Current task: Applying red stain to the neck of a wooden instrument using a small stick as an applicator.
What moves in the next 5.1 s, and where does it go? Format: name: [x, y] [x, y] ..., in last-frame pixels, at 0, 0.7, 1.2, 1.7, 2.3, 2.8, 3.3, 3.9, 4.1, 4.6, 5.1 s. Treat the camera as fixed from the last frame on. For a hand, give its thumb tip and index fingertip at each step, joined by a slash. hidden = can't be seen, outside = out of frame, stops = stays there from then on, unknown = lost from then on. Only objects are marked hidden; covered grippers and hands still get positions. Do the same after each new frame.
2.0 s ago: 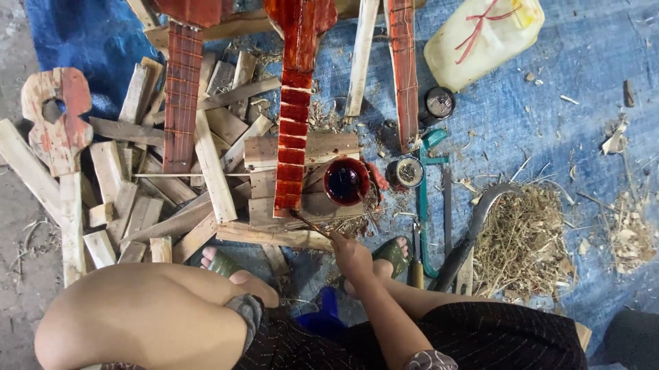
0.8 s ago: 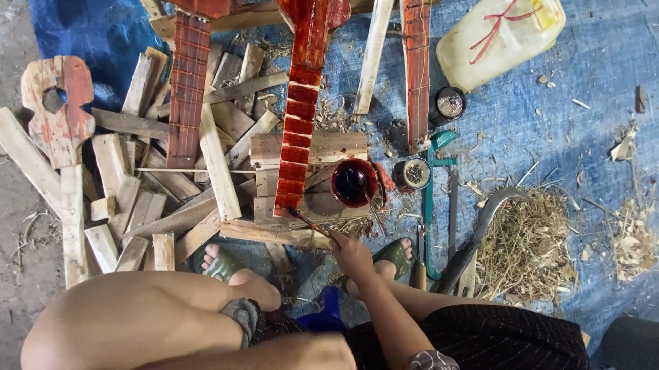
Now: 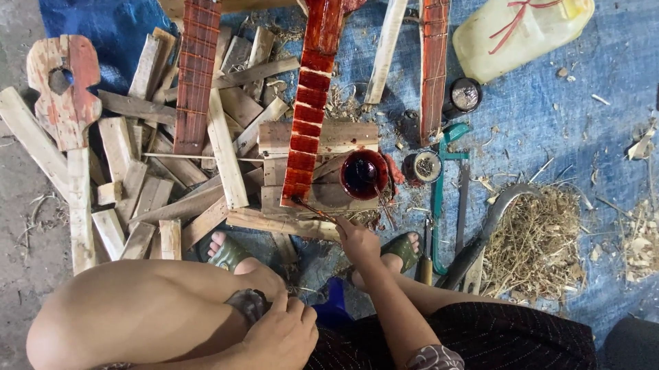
small thin applicator stick: [316, 211] [316, 209] [362, 207] [366, 196] [326, 213] [326, 220] [315, 206] [302, 214] [300, 221] [362, 207] [356, 203]
left hand: [313, 340]/[304, 327] [310, 339]/[303, 328] [310, 346]/[307, 328] [308, 345]/[306, 328] [309, 350]/[309, 329] [309, 351]/[304, 330] [309, 352]/[306, 328] [311, 349]/[305, 330] [309, 349]/[306, 328] stops
right hand: [339, 226]/[337, 218] [338, 223]/[337, 213] [371, 225]/[372, 216] [378, 226]/[380, 214] [344, 237]/[347, 228] [345, 248]/[346, 243] [334, 231]/[338, 230] [327, 229]/[326, 228] [330, 239]/[326, 236] [372, 228]/[376, 230] [369, 225]/[370, 223]

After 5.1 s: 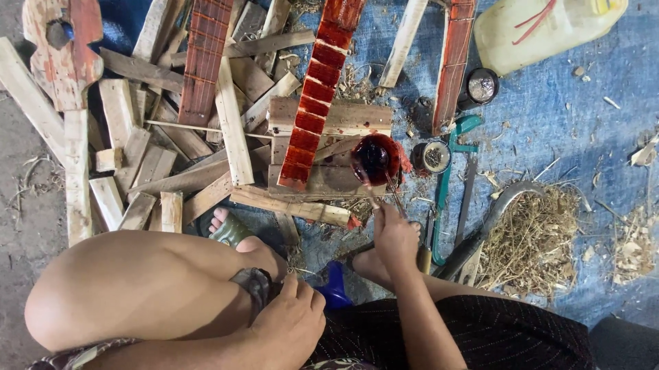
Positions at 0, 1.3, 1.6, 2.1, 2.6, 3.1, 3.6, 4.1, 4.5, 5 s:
small thin applicator stick: [369, 188] [322, 202] [324, 201] [318, 199] [319, 202] [326, 203] [330, 201] [331, 206] [332, 208] [367, 200]
right hand: [381, 211]/[381, 209] [339, 224]/[342, 220] [341, 223]/[345, 218] [338, 219]/[341, 213] [340, 223]/[343, 216] [351, 209]/[346, 222] [351, 223]/[354, 216] [349, 228]/[354, 226] [353, 234]/[355, 224] [371, 217]/[374, 214]

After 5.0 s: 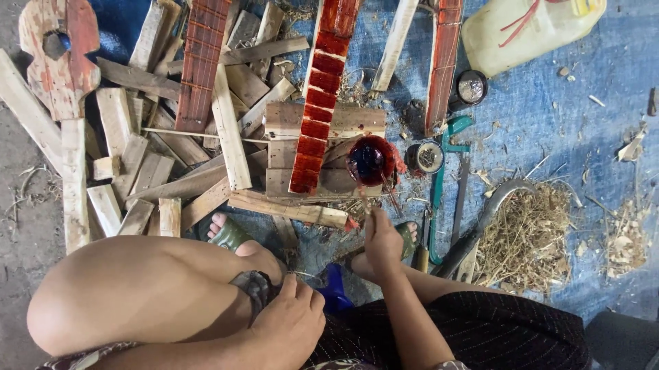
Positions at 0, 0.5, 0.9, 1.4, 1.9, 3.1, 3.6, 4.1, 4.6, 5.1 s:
small thin applicator stick: [364, 200] [374, 187] [365, 207] [334, 212] [334, 209] [333, 185] [328, 191] [328, 182] [323, 175] [326, 171]
right hand: [368, 218]/[370, 214] [379, 208]/[382, 210] [370, 220]/[370, 217] [353, 236]/[358, 233] [361, 238]/[358, 231] [350, 212]/[351, 204] [340, 209]/[339, 206] [345, 208]/[347, 205] [338, 201]/[339, 199] [338, 197]/[340, 196]

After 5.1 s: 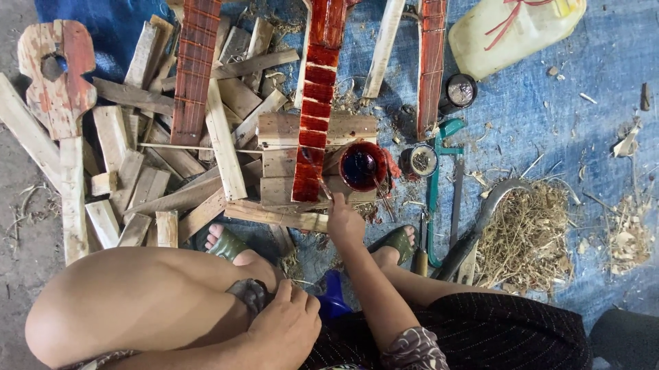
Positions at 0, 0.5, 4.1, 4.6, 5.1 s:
small thin applicator stick: [320, 178] [327, 180] [330, 177] [314, 185] [335, 195]
right hand: [333, 203]/[335, 201] [336, 209]/[337, 207] [340, 208]/[340, 203] [331, 204]/[332, 214] [345, 223]/[347, 215]

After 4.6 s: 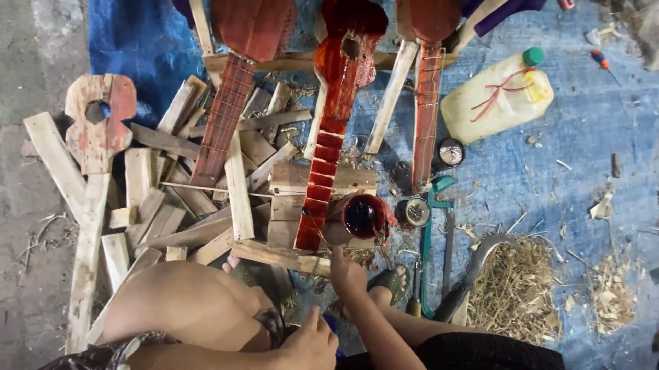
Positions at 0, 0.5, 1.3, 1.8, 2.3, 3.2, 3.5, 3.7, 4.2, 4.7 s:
small thin applicator stick: [319, 232] [337, 243] [334, 253] [323, 248] [318, 240] [322, 232] [323, 223] [325, 223] [347, 244] [364, 233]
left hand: [327, 369]/[329, 349] outside/[321, 352] outside/[323, 348] outside/[323, 347] outside/[324, 341] [324, 365]/[321, 339] [322, 365]/[320, 339] [319, 367]/[320, 340] [316, 369]/[321, 339] [309, 362]/[318, 338]
right hand: [335, 252]/[335, 261] [345, 270]/[348, 262] [355, 291]/[353, 280] [351, 281]/[348, 269] [338, 267]/[340, 260] [333, 257]/[336, 255] [332, 250]/[335, 250] [336, 244]/[336, 254] [350, 259]/[352, 257] [369, 254]/[372, 250]

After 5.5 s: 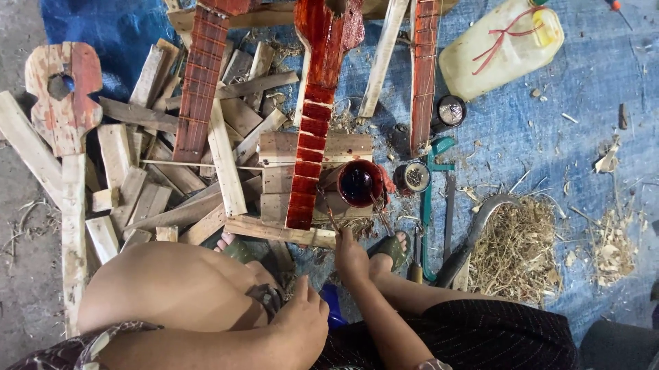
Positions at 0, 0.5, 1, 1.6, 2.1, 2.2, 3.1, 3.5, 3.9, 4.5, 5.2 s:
small thin applicator stick: [329, 211] [326, 210] [322, 228] [318, 208] [311, 204] [313, 209] [308, 193] [310, 195] [324, 200] [309, 195] [323, 203]
right hand: [338, 237]/[341, 233] [330, 238]/[333, 240] [328, 253]/[332, 252] [332, 237]/[334, 236] [327, 235]/[330, 230] [330, 236]/[333, 231] [322, 224]/[327, 223] [323, 227]/[325, 223] [332, 224]/[331, 232] [323, 223]/[323, 229] [331, 234]/[333, 227]

